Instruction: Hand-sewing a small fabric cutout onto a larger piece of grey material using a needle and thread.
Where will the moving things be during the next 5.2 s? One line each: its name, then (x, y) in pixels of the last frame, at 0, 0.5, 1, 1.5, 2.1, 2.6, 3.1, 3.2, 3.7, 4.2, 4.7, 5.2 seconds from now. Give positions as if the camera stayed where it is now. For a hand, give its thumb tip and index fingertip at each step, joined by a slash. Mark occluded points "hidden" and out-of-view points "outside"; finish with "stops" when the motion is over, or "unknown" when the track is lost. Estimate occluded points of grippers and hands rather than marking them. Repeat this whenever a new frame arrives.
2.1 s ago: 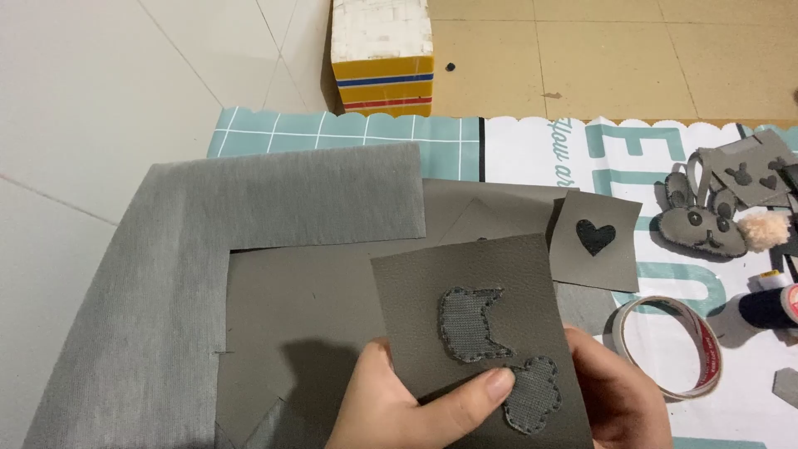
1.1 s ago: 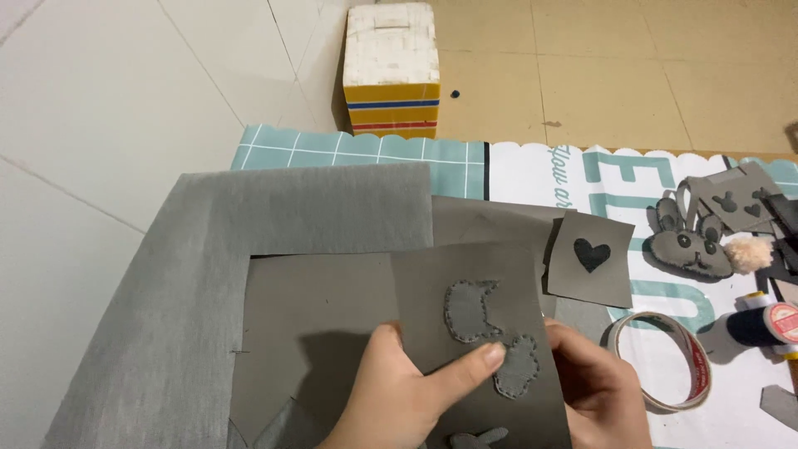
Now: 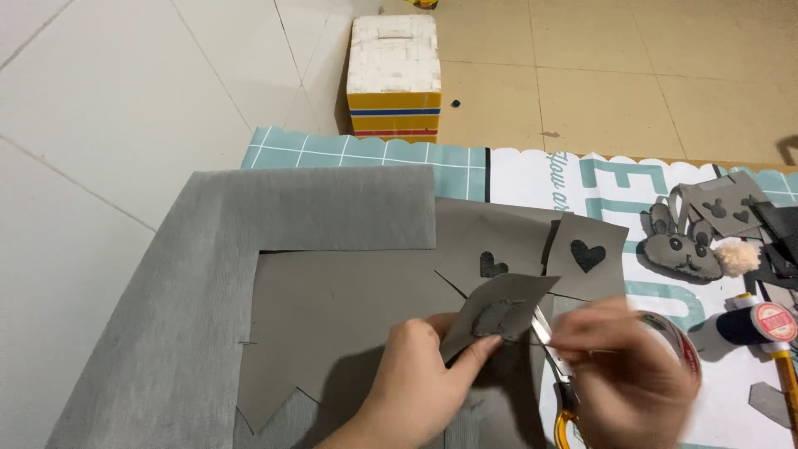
grey fabric rectangle with stitched cutouts: (493, 343) (486, 344) (486, 341) (489, 340) (493, 345) (497, 352) (549, 379) (549, 383) (543, 402) (551, 414) (554, 435) (530, 387)
sewing needle with dark thread: (540, 344) (536, 344) (533, 344) (523, 346) (526, 348) (527, 352) hidden hidden hidden (553, 352) (561, 300) (601, 283)
left hand: (493, 338)/(486, 350) (489, 321)/(441, 349) (495, 324)/(490, 322) (499, 326)/(495, 315) (502, 331)/(500, 324) (505, 339)/(477, 367) (519, 432)/(529, 353) (529, 396)/(531, 351) (506, 399)/(542, 372) (551, 413)/(556, 379) (563, 445)/(565, 418) (539, 373)/(531, 362)
right hand: (556, 333)/(561, 351) (783, 321)/(778, 344) (549, 361)/(553, 373) (543, 367)/(546, 375) (546, 369)/(548, 380) (545, 371)/(553, 387) (561, 397)/(558, 410) (555, 400)/(549, 402) (547, 363)/(528, 369) (558, 319)/(577, 353) (549, 354)/(561, 336) (598, 275)/(593, 272)

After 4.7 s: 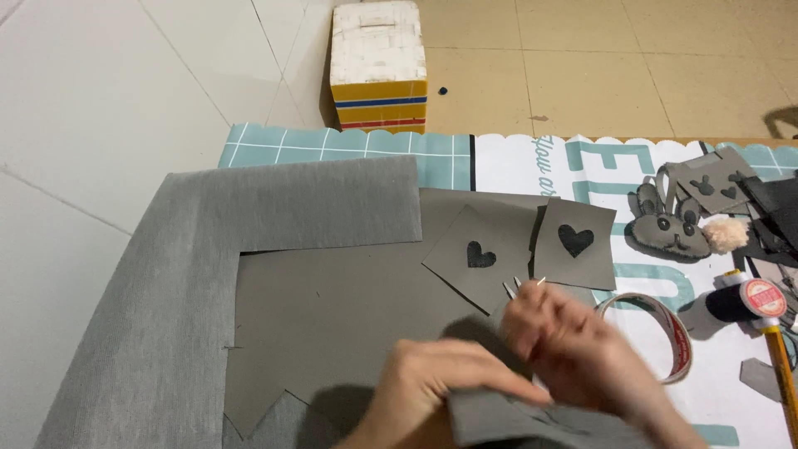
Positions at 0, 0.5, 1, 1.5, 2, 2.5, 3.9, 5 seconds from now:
grey fabric rectangle with stitched cutouts: (530, 424) (509, 374) (506, 368) (498, 361) (475, 337) (465, 324) (491, 359) (436, 370)
sewing needle with dark thread: (540, 284) (580, 265) (612, 250) (620, 236) hidden hidden outside hidden
orange-handled scissors: (546, 349) (546, 349) (546, 349) (546, 349) (546, 349) (546, 349) (546, 349) (555, 368)
left hand: (538, 435)/(542, 405) (516, 361)/(510, 349) (514, 364)/(512, 357) (505, 359)/(444, 380) (468, 316)/(412, 332) (455, 296)/(403, 311) (460, 335)/(455, 358) (409, 423)/(464, 412)
right hand: (529, 339)/(541, 321) (578, 257)/(572, 254) (604, 254)/(604, 254) (602, 254)/(611, 257) (504, 339)/(500, 338) (506, 322)/(521, 337) outside/(779, 147) (560, 419)/(587, 406)

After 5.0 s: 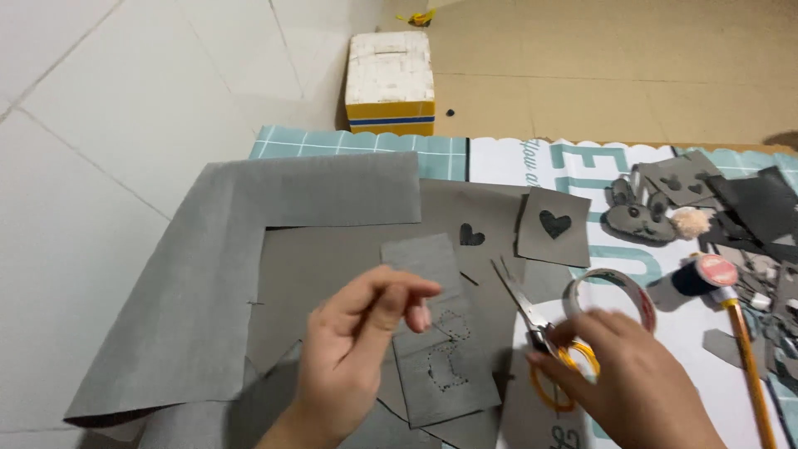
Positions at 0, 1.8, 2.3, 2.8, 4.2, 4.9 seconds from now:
orange-handled scissors: (534, 324) hidden (459, 409) (463, 407) (518, 318) (518, 318)
left hand: (396, 292)/(437, 295) (220, 359)/(237, 315) (218, 359)/(238, 316) (230, 336)/(250, 304) (437, 344)/(438, 340) (448, 338)/(441, 333)

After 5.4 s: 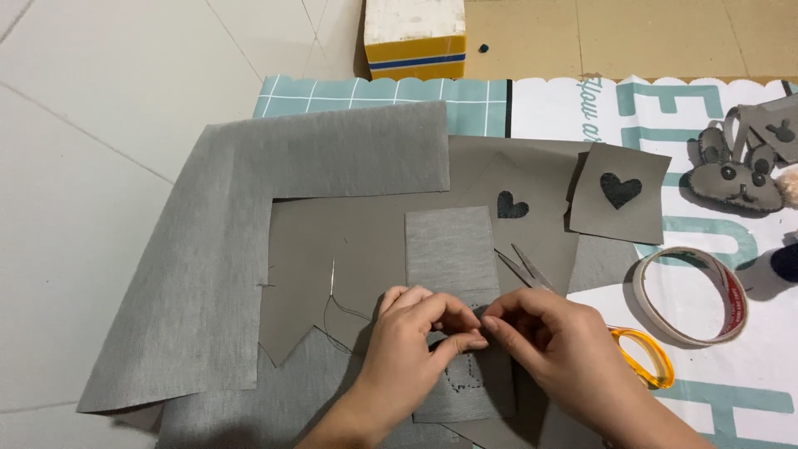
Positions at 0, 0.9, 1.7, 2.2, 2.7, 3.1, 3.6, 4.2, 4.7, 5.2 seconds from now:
left hand: (485, 338)/(477, 333) (472, 332)/(474, 334) (472, 331)/(467, 324) (465, 314)/(462, 327) (463, 322)/(462, 329) (470, 322)/(462, 324) (463, 313)/(459, 330) (470, 323)/(467, 331) (470, 323)/(467, 332) (472, 331)/(466, 334)
right hand: (490, 326)/(489, 327) (485, 344)/(475, 324) (479, 335)/(484, 326) (484, 336)/(486, 326) (484, 338)/(488, 328) (484, 336)/(485, 328) (483, 335)/(487, 328) (484, 341)/(485, 325) (482, 336)/(485, 326) (490, 341)/(492, 336)

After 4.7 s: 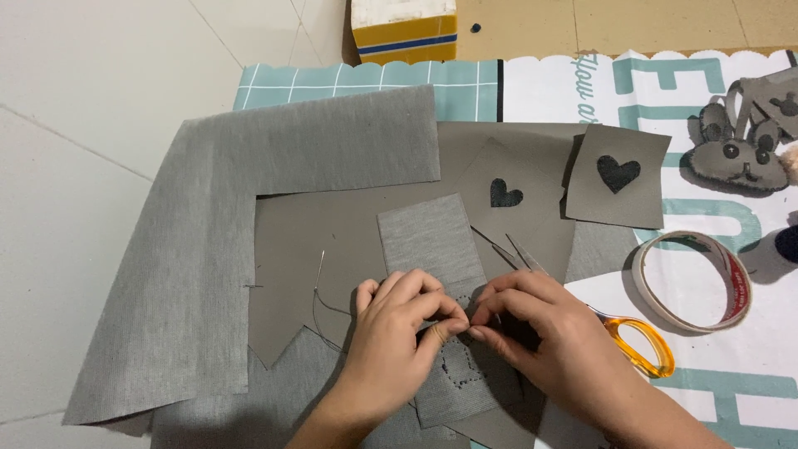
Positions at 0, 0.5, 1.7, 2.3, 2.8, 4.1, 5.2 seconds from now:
left hand: (464, 319)/(461, 327) (466, 326)/(461, 330) (465, 326)/(461, 327) (465, 323)/(466, 331) (468, 324)/(465, 330) (452, 330)/(442, 338) (474, 346)/(469, 346)
right hand: (476, 332)/(479, 321) (485, 336)/(487, 331) (484, 332)/(482, 325) (482, 330)/(487, 322) (484, 332)/(481, 315) (501, 346)/(509, 340) (483, 331)/(484, 327)

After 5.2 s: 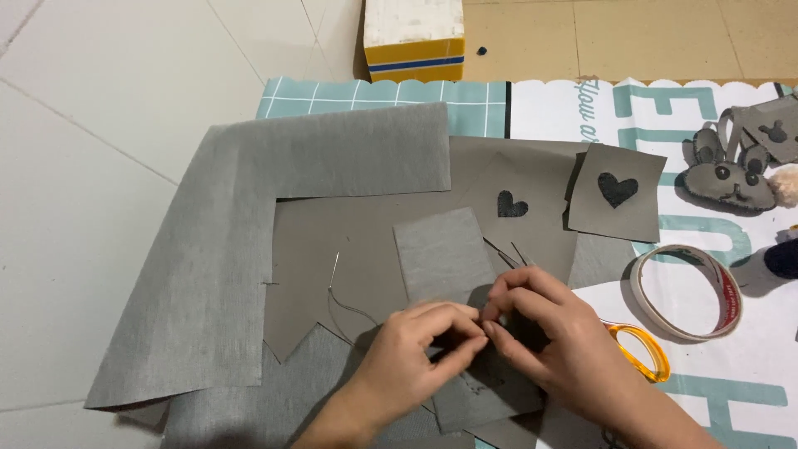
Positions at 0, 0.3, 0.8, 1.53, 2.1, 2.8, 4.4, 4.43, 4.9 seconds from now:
orange-handled scissors: (565, 304) (565, 304) (570, 314) (611, 399) (551, 395) (538, 393) (545, 325) stops
left hand: (482, 341)/(477, 341) (482, 342)/(475, 349) (471, 336)/(482, 316) (463, 333)/(471, 320) (458, 334)/(465, 330) (462, 344)/(471, 337) (561, 378)/(574, 365) (566, 381)/(577, 363) (494, 374)/(488, 325)
right hand: (490, 328)/(492, 325) (504, 331)/(497, 322) (609, 377)/(635, 343) (647, 413)/(619, 431) outside/(589, 434) (556, 433)/outside (583, 370)/(590, 374) (593, 370)/(603, 372) unknown

